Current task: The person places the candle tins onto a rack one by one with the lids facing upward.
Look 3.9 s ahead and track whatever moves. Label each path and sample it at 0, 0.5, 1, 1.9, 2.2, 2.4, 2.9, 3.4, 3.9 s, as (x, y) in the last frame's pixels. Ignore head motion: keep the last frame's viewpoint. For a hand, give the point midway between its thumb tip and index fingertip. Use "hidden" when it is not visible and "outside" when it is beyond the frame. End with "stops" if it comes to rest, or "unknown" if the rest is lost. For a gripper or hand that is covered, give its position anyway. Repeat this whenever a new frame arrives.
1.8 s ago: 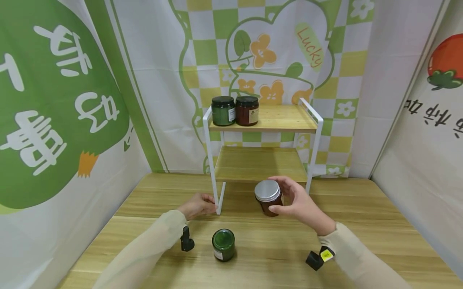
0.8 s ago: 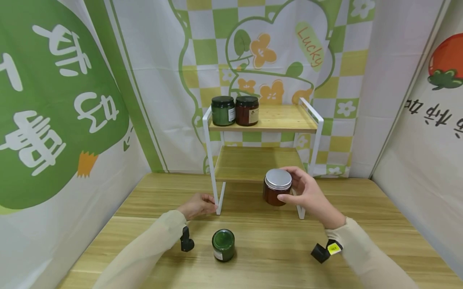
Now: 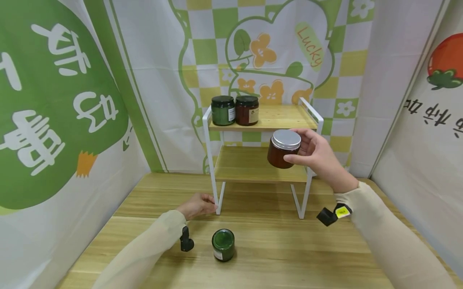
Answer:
amber candle jar with silver lid: (284, 149) (287, 121) (287, 105) (280, 98) (277, 101) (275, 104) (273, 107) (272, 110) (271, 111)
right hand: (278, 145) (281, 117) (281, 100) (276, 94) (272, 98) (270, 99) (268, 102) stops

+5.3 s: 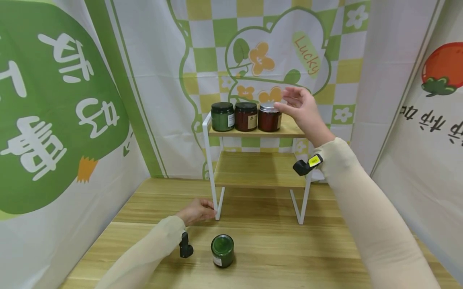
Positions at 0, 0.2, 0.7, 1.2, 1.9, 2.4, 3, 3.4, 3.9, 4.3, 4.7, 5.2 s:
right hand: (273, 97) (278, 95) (273, 113) (258, 154) (238, 197) (228, 217) (222, 232) (221, 238) (219, 243) (217, 246) stops

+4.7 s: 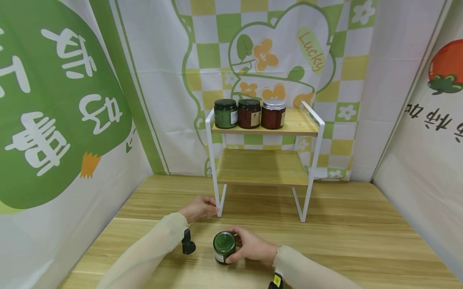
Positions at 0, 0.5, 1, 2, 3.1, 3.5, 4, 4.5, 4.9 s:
green candle jar with black lid: (224, 247) (224, 247) (230, 241) (254, 209) (272, 194) (277, 189) (285, 174) (290, 162) (293, 152)
right hand: (219, 244) (218, 245) (222, 238) (247, 206) (264, 188) (270, 184) (278, 170) (284, 157) (288, 147)

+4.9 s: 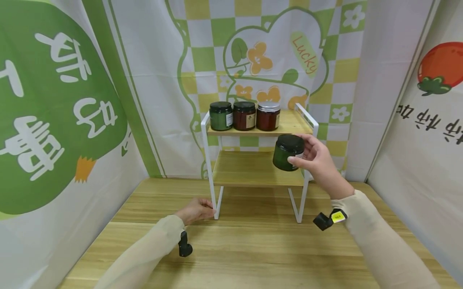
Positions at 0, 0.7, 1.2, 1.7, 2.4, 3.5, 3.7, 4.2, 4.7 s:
green candle jar with black lid: (288, 153) (299, 125) (299, 112) (299, 106) (297, 105) (294, 113) stops
right hand: (283, 148) (292, 120) (292, 106) (292, 100) (289, 101) (286, 107) stops

